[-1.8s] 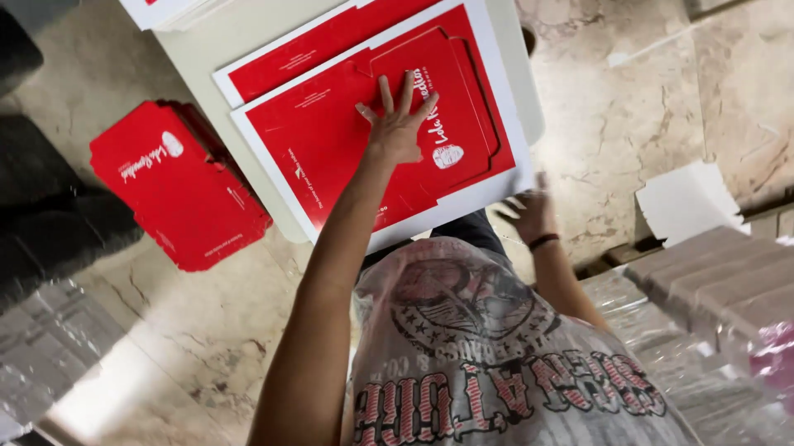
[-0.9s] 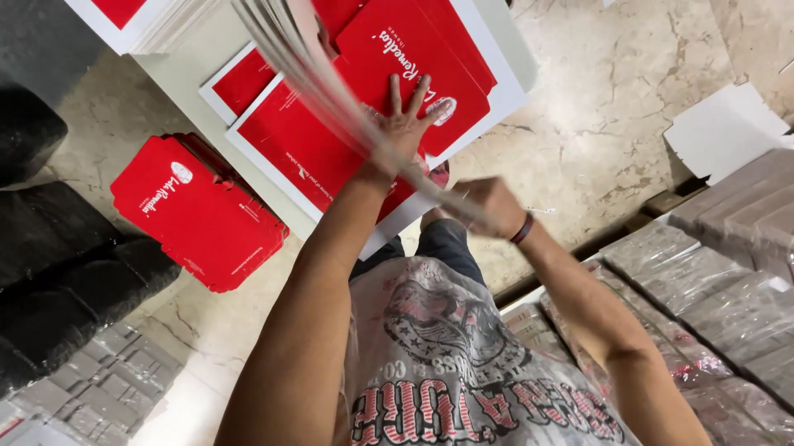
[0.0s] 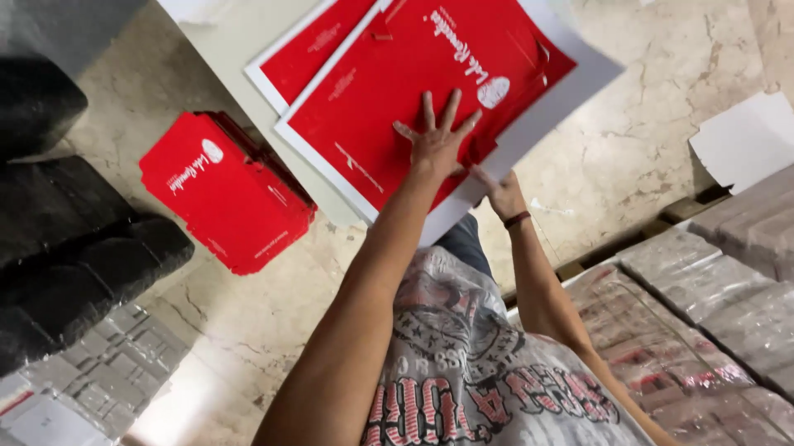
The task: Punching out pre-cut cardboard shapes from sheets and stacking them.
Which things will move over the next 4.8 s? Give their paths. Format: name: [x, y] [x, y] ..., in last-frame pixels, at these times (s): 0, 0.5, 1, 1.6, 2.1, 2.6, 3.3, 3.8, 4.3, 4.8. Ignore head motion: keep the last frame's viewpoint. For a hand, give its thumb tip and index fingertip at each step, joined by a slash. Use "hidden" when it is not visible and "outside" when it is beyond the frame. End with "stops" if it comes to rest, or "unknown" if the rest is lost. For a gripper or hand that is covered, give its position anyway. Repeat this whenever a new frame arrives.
red printed cardboard sheets with white border (outer frame): [428, 99] [429, 95] [420, 87] [412, 85] [428, 99] [416, 106] [421, 106] [412, 104] [448, 112] [523, 166]
left hand: [454, 167]/[479, 112] [457, 165]/[472, 105] [467, 143]/[460, 73] [439, 149]/[460, 83] [453, 150]/[458, 91] [413, 205]/[420, 141] [404, 196]/[432, 136] [415, 172]/[428, 140] [382, 199]/[355, 179] [396, 192]/[386, 147]
right hand: [469, 166]/[470, 168] [477, 161]/[478, 172] [476, 138]/[499, 169] [468, 136]/[495, 170] [484, 148]/[486, 157] [432, 210]/[438, 208] [411, 208]/[411, 198] [442, 212]/[443, 202] [540, 235]/[513, 224] [567, 235]/[565, 241]

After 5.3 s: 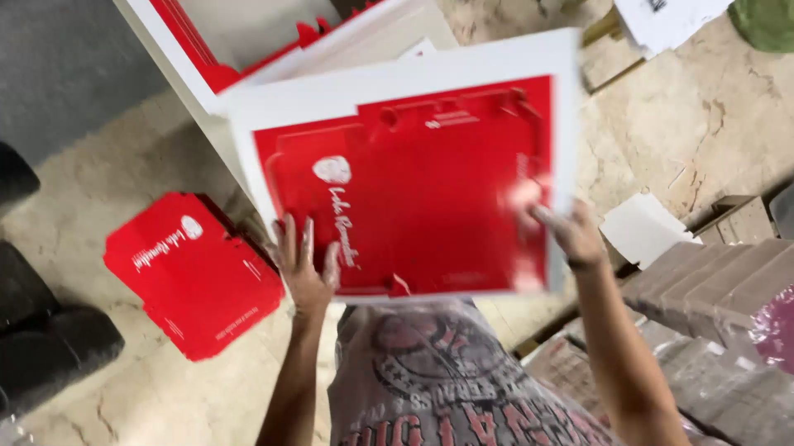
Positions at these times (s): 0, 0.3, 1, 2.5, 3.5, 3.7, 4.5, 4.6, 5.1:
red printed cardboard sheets with white border (outer frame): [407, 180] [384, 178] [392, 173] [407, 173] [406, 166] [416, 166] [410, 175] [410, 182] [421, 176]
left hand: [339, 245]/[311, 218] [398, 217]/[391, 193] [480, 197]/[468, 143] [490, 193]/[486, 146] [483, 188]/[472, 158] [504, 177]/[475, 153] [440, 232]/[424, 196] [446, 229]/[434, 186] [466, 218]/[444, 170]
right hand: [527, 211]/[526, 218] [472, 169]/[480, 175] [486, 170]/[505, 182] [513, 179]/[512, 202] [507, 204]/[506, 202] [518, 185]/[514, 210] [481, 209]/[469, 230] [463, 216]/[453, 226] [470, 209]/[472, 237]

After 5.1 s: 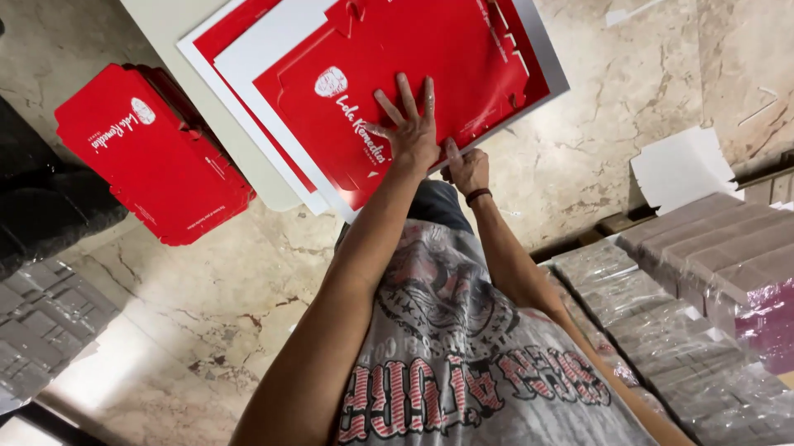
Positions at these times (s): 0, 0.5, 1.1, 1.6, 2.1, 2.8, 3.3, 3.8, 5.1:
red printed cardboard sheets with white border (outer frame): [397, 84] [404, 88] [400, 78] [391, 48] outside outside outside outside outside
bunch of red die-cut box blanks: hidden hidden hidden [406, 84] [406, 84] [406, 84] [406, 84] [406, 84] [433, 126]
left hand: [447, 147]/[428, 80] [435, 142]/[432, 80] [407, 196]/[401, 157] [348, 191]/[347, 167] [144, 117]/[166, 80] outside outside outside [330, 172]/[309, 152]
right hand: [450, 139]/[446, 173] [449, 149]/[448, 178] [460, 150]/[468, 181] [539, 69]/[545, 55] outside unknown

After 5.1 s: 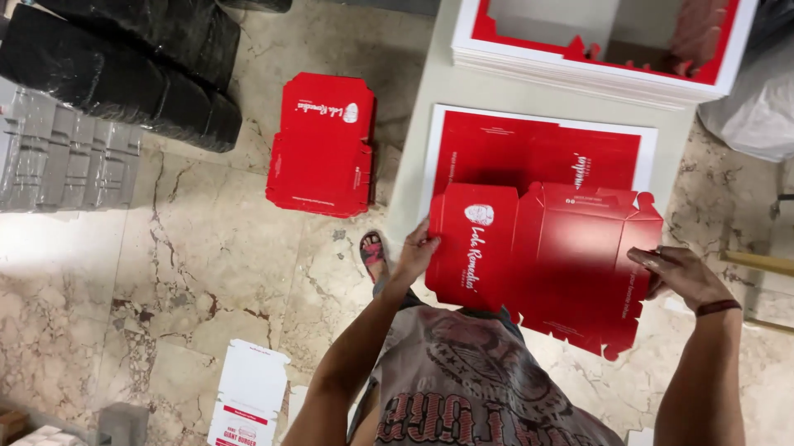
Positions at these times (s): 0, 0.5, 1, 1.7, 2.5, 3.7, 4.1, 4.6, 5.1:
bunch of red die-cut box blanks: [541, 263] [272, 131] [275, 109] [324, 135] stops
red printed cardboard sheets with white border: [541, 161] [541, 161] [541, 161] [541, 161] [541, 161] [529, 203] [538, 196] [522, 195] [555, 166]
left hand: [437, 237]/[430, 214] [219, 29]/[201, 26] [284, 152]/[274, 115] [288, 110]/[267, 98] [322, 130]/[316, 116] [416, 249]/[391, 219] [570, 256]/[556, 197] [542, 241]/[580, 195] [546, 223]/[574, 202]
right hand: [628, 254]/[635, 267] [353, 218]/[360, 213] [363, 285]/[374, 292] outside outside [593, 291]/[582, 298] [593, 278]/[589, 296] [626, 191]/[611, 202] [615, 164]/[647, 180]

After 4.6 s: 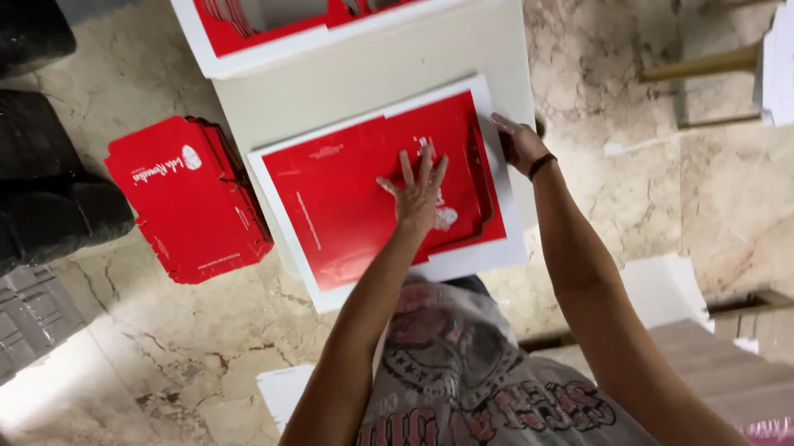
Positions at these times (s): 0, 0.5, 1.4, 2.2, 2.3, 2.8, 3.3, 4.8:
red printed cardboard sheets with white border: [385, 192] [374, 191] [382, 188] [406, 197] [406, 200] [401, 202] [391, 201] [412, 204]
left hand: [433, 215]/[444, 155] [425, 201]/[441, 164] [397, 257]/[426, 209] [426, 242]/[443, 193] [417, 239]/[439, 196] [406, 237]/[437, 199] [386, 242]/[402, 203] [339, 282]/[330, 246]
right hand: [492, 116]/[487, 128] [437, 144]/[474, 147] [470, 259]/[456, 264] [471, 247]/[468, 245] [467, 247]/[462, 251] [416, 262]/[430, 243] [446, 253]/[438, 261] [425, 295]/[417, 293]

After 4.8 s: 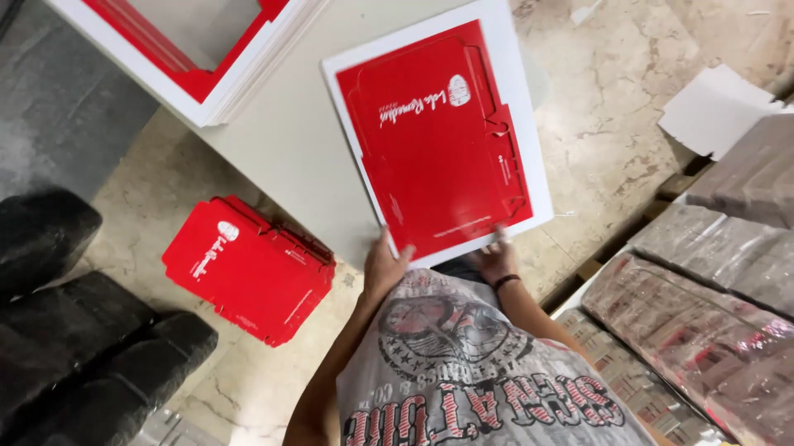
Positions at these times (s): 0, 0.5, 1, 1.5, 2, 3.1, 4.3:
red printed cardboard sheets with white border: [434, 139] [435, 173] [390, 177] [390, 149] [406, 141] [412, 149] [407, 165]
left hand: [412, 247]/[387, 225] [413, 227]/[405, 188] [412, 215]/[399, 196] [490, 184]/[474, 141] [500, 171]/[470, 126] [490, 179]/[459, 134] [450, 206]/[423, 158]
right hand: [496, 226]/[487, 231] [513, 233]/[511, 224] [482, 161]/[501, 159] [488, 163]/[506, 162] [509, 162]/[517, 175] [510, 160]/[508, 181] [460, 207]/[467, 224]

